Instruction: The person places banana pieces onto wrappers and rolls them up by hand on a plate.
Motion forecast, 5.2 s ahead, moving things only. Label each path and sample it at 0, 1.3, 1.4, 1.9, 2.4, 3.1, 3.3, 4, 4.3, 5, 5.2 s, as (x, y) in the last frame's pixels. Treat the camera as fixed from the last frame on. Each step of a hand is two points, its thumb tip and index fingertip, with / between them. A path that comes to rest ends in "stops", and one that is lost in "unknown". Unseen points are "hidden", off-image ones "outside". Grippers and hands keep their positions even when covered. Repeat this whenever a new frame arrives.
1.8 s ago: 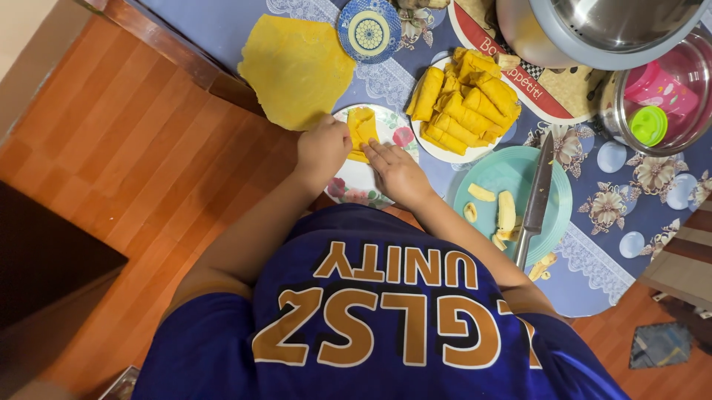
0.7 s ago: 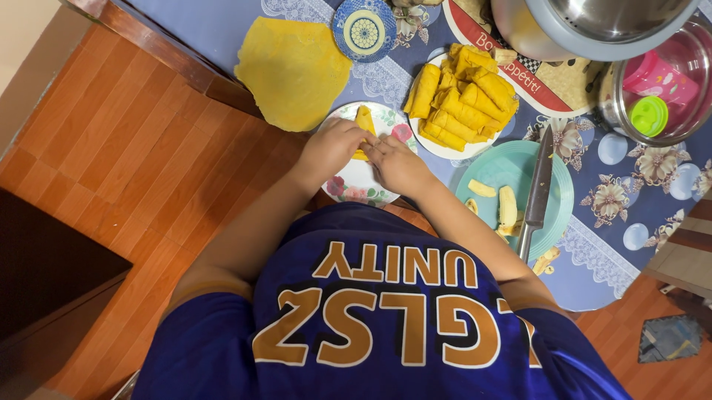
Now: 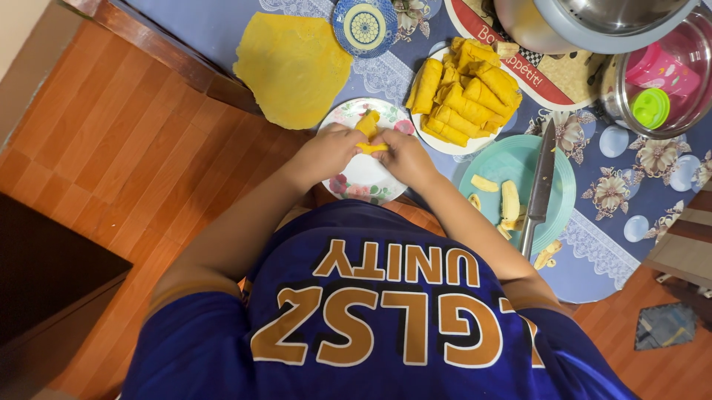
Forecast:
yellow wrapped banana roll: (368, 136) (367, 117) (367, 115) (392, 46) (400, 27) (396, 35) (399, 28) (392, 98) (373, 136) stops
left hand: (359, 150)/(361, 141) (359, 139)/(359, 127) (355, 128)/(359, 121) (380, 55)/(377, 42) (383, 21)/(387, 14) (386, 36)/(386, 21) (390, 29)/(390, 12) (377, 103)/(384, 92) (364, 156)/(365, 144) (365, 140)/(365, 130) (365, 133)/(360, 125)
right hand: (374, 154)/(374, 140) (370, 137)/(372, 123) (370, 136)/(374, 121) (393, 64)/(397, 51) (407, 29)/(414, 17) (402, 42)/(407, 30) (403, 41)/(407, 29) (398, 112)/(400, 94) (378, 160)/(380, 140) (379, 144)/(382, 132) (378, 135)/(385, 131)

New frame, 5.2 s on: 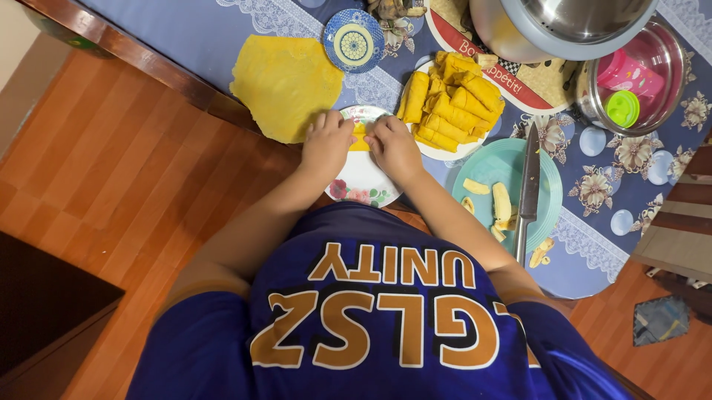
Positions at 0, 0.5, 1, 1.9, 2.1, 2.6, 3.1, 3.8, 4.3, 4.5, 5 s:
yellow wrapped banana roll: (359, 139) (362, 146) (363, 137) (363, 139) (366, 137) (403, 90) (424, 72) (389, 71) (403, 75) (409, 77) (426, 83)
left hand: (354, 140)/(349, 132) (354, 159)/(351, 152) (349, 141)/(358, 129) (352, 154)/(357, 127) (354, 145)/(361, 123) (402, 110)/(394, 98) (417, 98)/(414, 70) (310, 140)/(314, 120) (372, 86)/(371, 81) (371, 88)/(371, 84) (394, 97)/(401, 95)
right hand: (366, 141)/(373, 137) (369, 158)/(370, 144) (364, 148)/(363, 131) (367, 154)/(368, 127) (371, 148)/(369, 126) (412, 103)/(410, 75) (427, 97)/(425, 76) (327, 141)/(321, 126) (375, 92)/(392, 75) (377, 88)/(392, 74) (404, 121)/(407, 106)

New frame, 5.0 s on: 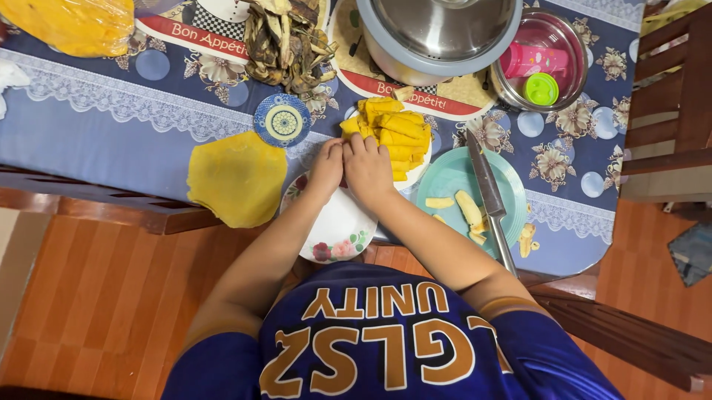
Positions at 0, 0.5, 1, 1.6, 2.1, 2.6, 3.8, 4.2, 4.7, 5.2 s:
yellow spring roll wrapper: (237, 178) (237, 178) (237, 178) (247, 179) (269, 207) (303, 181) (321, 199) (318, 199) (318, 204) (322, 199)
left hand: (338, 144)/(345, 140) (342, 146)/(349, 143) (261, 213)/(262, 188) (266, 214)/(268, 194) (261, 183)/(253, 172) (261, 166)/(265, 166) (324, 223)/(324, 198) (330, 232)/(323, 194) (332, 240)/(325, 198) (336, 240)/(331, 199)
right hand: (352, 162)/(350, 149) (350, 170)/(349, 154) (301, 214)/(297, 192) (303, 219)/(292, 201) (311, 199)/(305, 155) (360, 170)/(359, 166) (341, 214)/(335, 194) (328, 224)/(327, 188) (353, 196)/(356, 184) (345, 220)/(339, 206)

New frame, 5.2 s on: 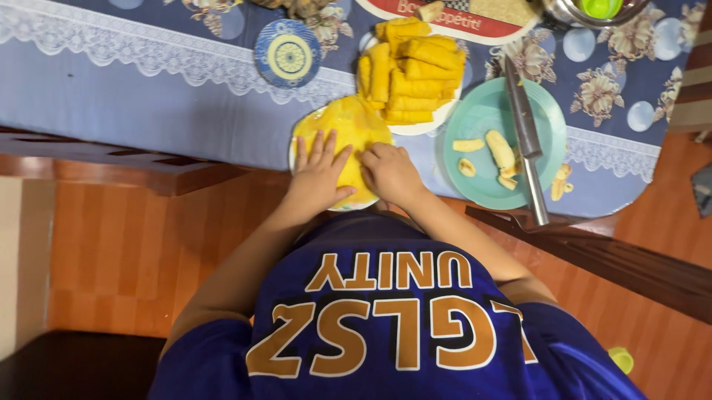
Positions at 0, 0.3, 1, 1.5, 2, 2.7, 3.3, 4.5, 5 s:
yellow spring roll wrapper: (342, 147) (316, 147) (316, 147) (363, 128) (370, 133) (351, 139) (346, 147) (360, 146) (369, 138)
long banana slice: (500, 150) (500, 150) (496, 139) (401, 152) (386, 175) hidden hidden hidden hidden
left hand: (354, 190)/(349, 145) (400, 181)/(404, 154) (434, 158)/(435, 145) (367, 180)/(356, 168) (370, 176)/(365, 173) (349, 165)/(342, 165) (354, 175)/(350, 166) (339, 173)/(316, 147) (342, 159)/(334, 154)
right hand: (365, 169)/(359, 153) (415, 165)/(416, 157) (476, 144)/(472, 135) (395, 150)/(383, 138) (395, 177)/(385, 157) (371, 184)/(368, 170) (366, 175)/(364, 163) (381, 177)/(361, 165) (384, 176)/(356, 169)

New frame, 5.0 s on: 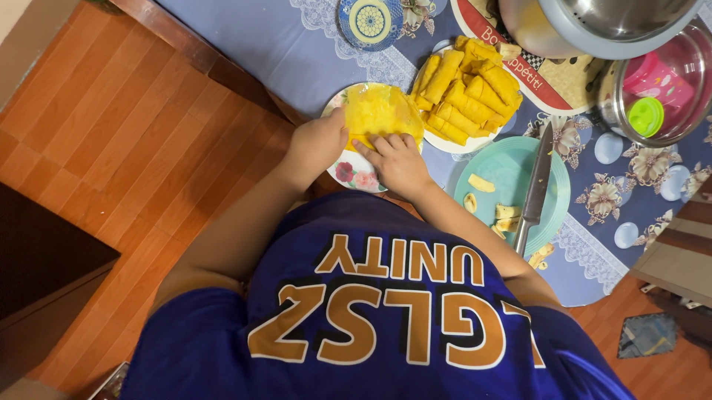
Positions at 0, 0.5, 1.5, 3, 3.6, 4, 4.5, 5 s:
yellow spring roll wrapper: (379, 118) (375, 118) (380, 117) (375, 116) (369, 139) (368, 137) (365, 120) (364, 119)
left hand: (344, 130)/(338, 121) (345, 141)/(339, 123) (358, 165)/(364, 139) (361, 154)/(374, 130) (347, 175)/(363, 161) (346, 177)/(360, 162) (354, 154)/(366, 142) (360, 134)/(357, 130)
right hand: (377, 161)/(355, 143) (378, 166)/(351, 145) (381, 169)/(377, 159) (383, 160)/(385, 142) (389, 125)/(383, 109) (396, 121)/(392, 105) (370, 161)/(371, 140) (371, 136)/(372, 126)

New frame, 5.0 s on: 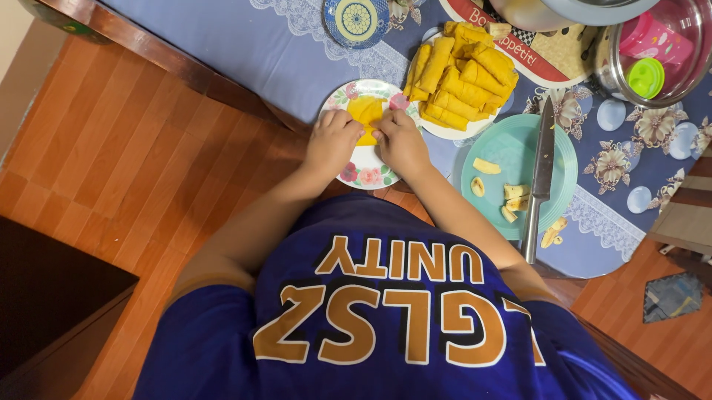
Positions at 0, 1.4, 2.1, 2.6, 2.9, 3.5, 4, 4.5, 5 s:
yellow spring roll wrapper: (365, 120) (362, 122) (362, 121) (362, 121) (362, 119) (363, 117) (363, 120) (364, 120) (380, 57)
left hand: (362, 134)/(358, 131) (353, 136)/(358, 125) (355, 126)/(351, 116) (356, 158)/(359, 126) (348, 140)/(352, 130) (354, 139)/(359, 124) (352, 142)/(360, 127) (355, 138)/(362, 126) (370, 67)/(369, 43)
right hand: (374, 136)/(373, 126) (361, 151)/(365, 115) (356, 153)/(362, 109) (359, 149)/(361, 109) (366, 148)/(368, 127) (367, 137)/(369, 121) (371, 139)/(365, 123) (370, 139)/(364, 120) (379, 72)/(378, 55)

